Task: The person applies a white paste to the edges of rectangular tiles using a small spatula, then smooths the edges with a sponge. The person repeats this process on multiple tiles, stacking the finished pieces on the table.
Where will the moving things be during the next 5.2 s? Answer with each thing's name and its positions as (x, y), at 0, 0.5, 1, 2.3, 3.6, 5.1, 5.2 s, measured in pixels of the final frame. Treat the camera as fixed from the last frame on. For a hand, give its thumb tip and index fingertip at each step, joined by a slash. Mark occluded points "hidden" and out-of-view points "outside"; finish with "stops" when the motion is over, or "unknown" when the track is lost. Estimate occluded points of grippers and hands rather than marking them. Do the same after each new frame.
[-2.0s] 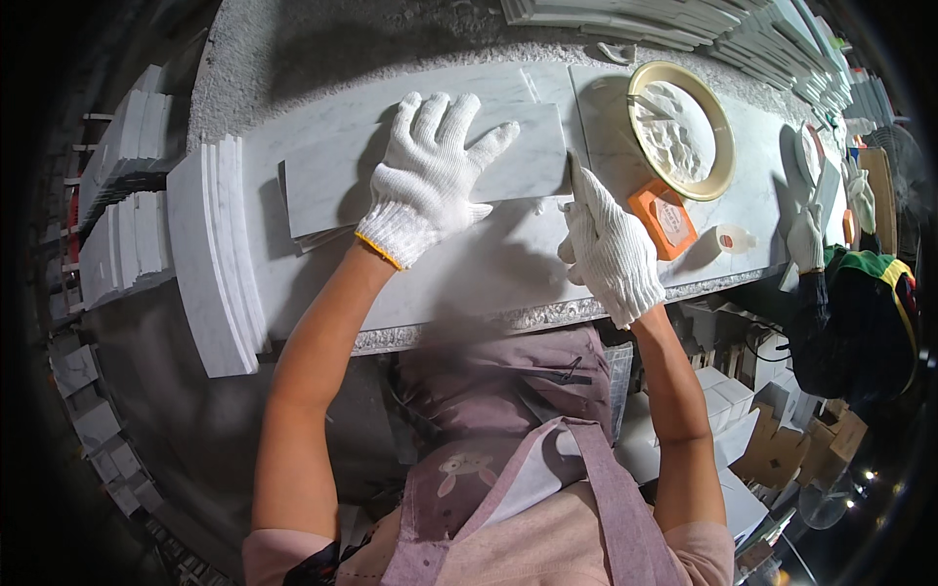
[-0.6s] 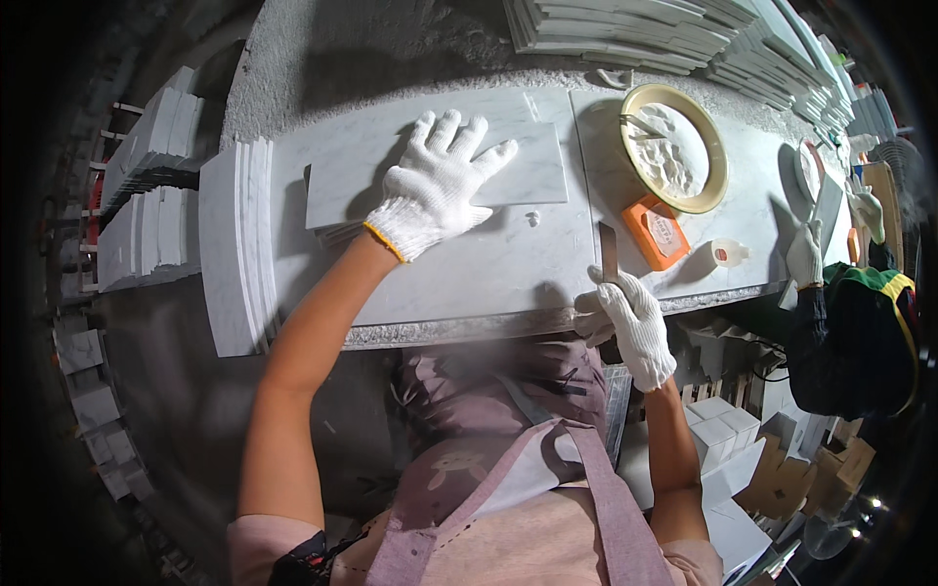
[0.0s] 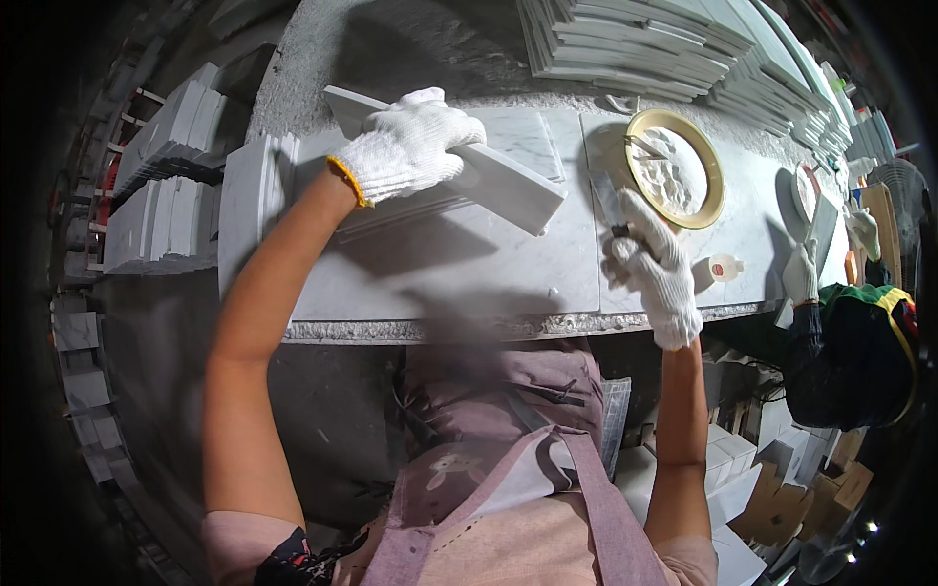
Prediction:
white marble tile: (447, 158) (447, 160) (446, 162) (445, 157) (453, 183) (453, 180) (449, 166)
small metal spatula: (613, 209) (526, 183) (526, 196) (608, 212) (529, 216) (594, 308) (593, 303)
left hand: (450, 163)/(471, 147) (453, 164)/(471, 143) (446, 169)/(470, 154) (453, 160)/(472, 147) (519, 166)/(503, 169) (521, 152)/(502, 163) (499, 128)/(482, 134)
right hand: (616, 250)/(615, 202) (567, 182)/(541, 165) (575, 196)/(552, 174) (613, 261)/(611, 207) (570, 218)/(550, 205) (606, 337)/(609, 300) (598, 334)/(594, 297)

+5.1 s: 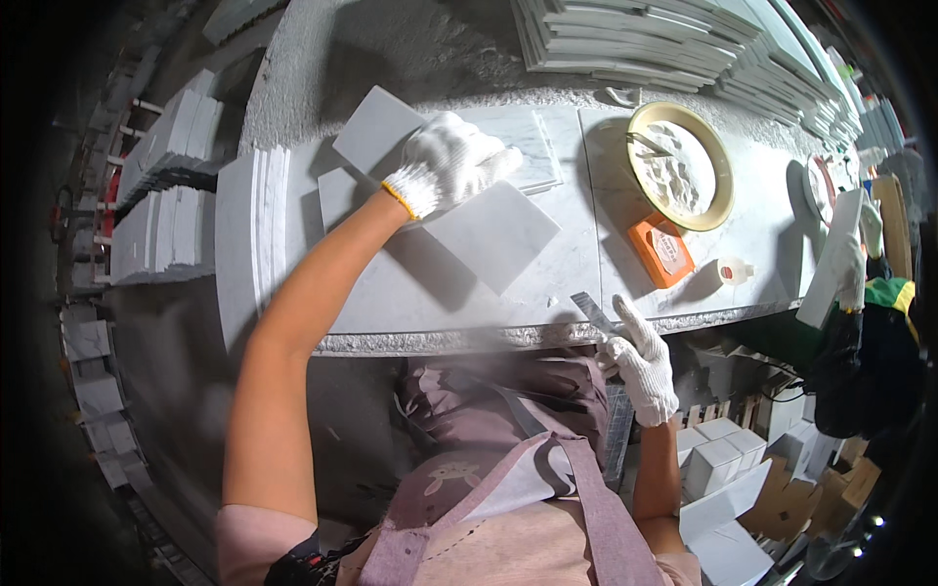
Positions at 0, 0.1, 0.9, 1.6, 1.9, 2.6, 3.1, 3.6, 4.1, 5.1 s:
white marble tile: (446, 188) (439, 173) (402, 233) (411, 231) (411, 230) (411, 230) (402, 230) (413, 234) (427, 214) (424, 215)
small metal spatula: (596, 316) (594, 312) (534, 227) (554, 258) (491, 274) (629, 248) (687, 196) (693, 218) stops
orange sanding sponge: (661, 249) (661, 249) (661, 249) (661, 249) (661, 249) (661, 249) (661, 249) (661, 249) (651, 251) (549, 236)
left hand: (514, 156)/(496, 167) (489, 132)/(472, 138) (426, 254)/(418, 230) (462, 277)/(454, 253) (525, 295)/(512, 296) (499, 338)/(503, 316) (432, 291)/(457, 238) (427, 283)/(462, 213) (458, 258)/(486, 183) (455, 255)/(489, 189)
right hand: (609, 346)/(613, 306) (600, 345)/(597, 304) (533, 261)/(518, 253) (569, 293)/(557, 279) (524, 319)/(524, 281) (648, 290)/(652, 265) (708, 203)/(710, 188) (668, 276)/(693, 235) (652, 283)/(682, 247) (546, 288)/(571, 248)

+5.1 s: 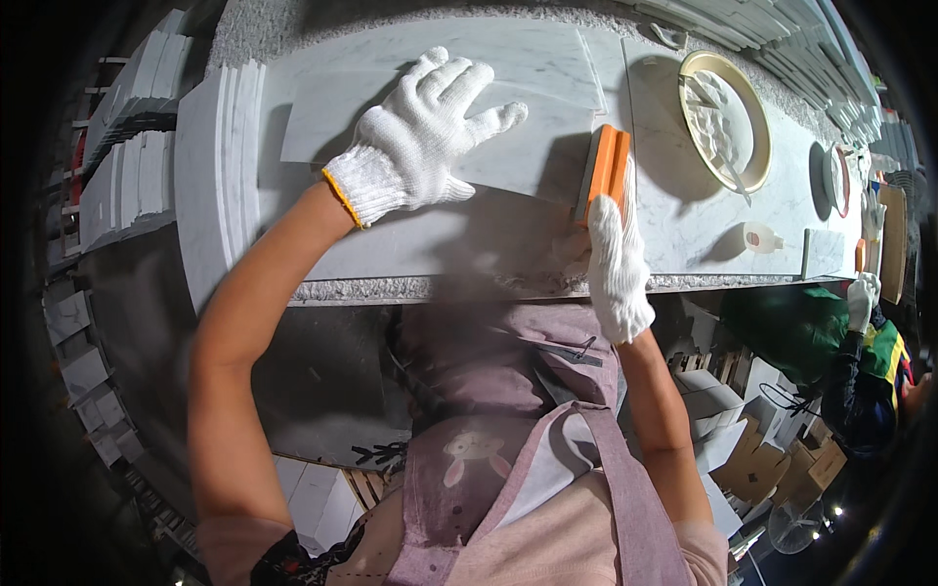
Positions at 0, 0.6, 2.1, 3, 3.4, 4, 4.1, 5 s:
white marble tile: (437, 135) (437, 136) (450, 87) (429, 91) (402, 154) stops
orange sanding sponge: (604, 174) (602, 180) (571, 110) (651, 214) stops
left hand: (466, 185)/(516, 110) (463, 180)/(518, 106) (472, 78)/(495, 65) (447, 111)/(466, 92) (377, 170)/(411, 158) (393, 187)/(431, 163) (384, 195)/(426, 164) (382, 201)/(421, 168)
right hand: (579, 232)/(606, 187) (594, 229)/(600, 192) (595, 218)/(597, 112) (653, 260)/(681, 213) (542, 277)/(521, 243) (511, 228)/(481, 237) (506, 232)/(477, 239) (450, 292)/(442, 299)

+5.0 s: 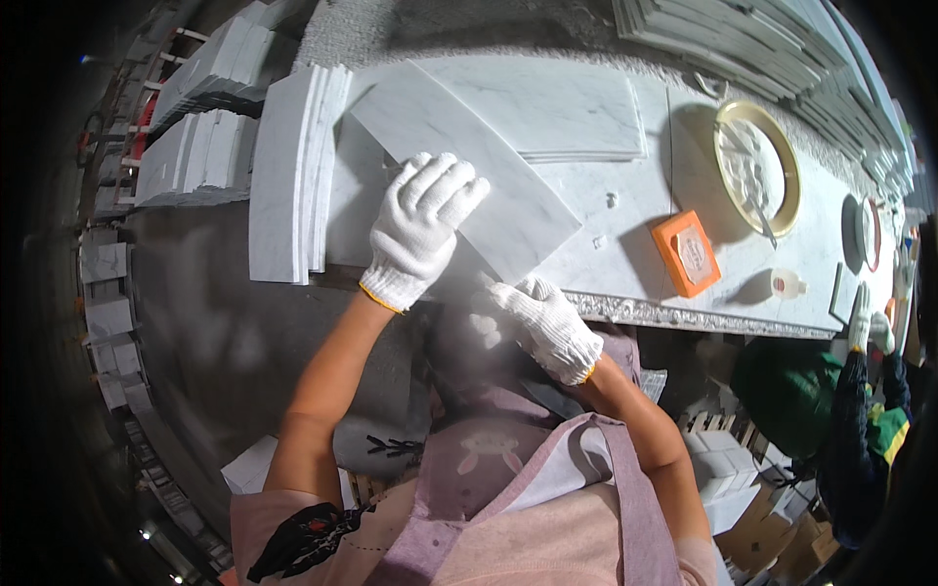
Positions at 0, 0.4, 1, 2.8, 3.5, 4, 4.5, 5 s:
white marble tile: (466, 173) (463, 162) (454, 193) (270, 172) stops
small stack of marble tiles: (520, 111) (520, 111) (520, 111) (520, 111) (516, 117) (540, 168) stops
left hand: (444, 207)/(483, 183) (455, 248)/(441, 219) (444, 201)/(455, 194) (653, 203)/(653, 147) (529, 83)/(507, 80) (553, 130)/(530, 122) (517, 250)/(512, 193) (509, 305)/(509, 294)
right hand: (491, 296)/(483, 303) (520, 263)/(495, 268) (508, 294)/(483, 300) (573, 335)/(561, 323) (576, 291)/(568, 292) (577, 304)/(571, 302) (764, 331)/(790, 338) (765, 289)/(791, 303)

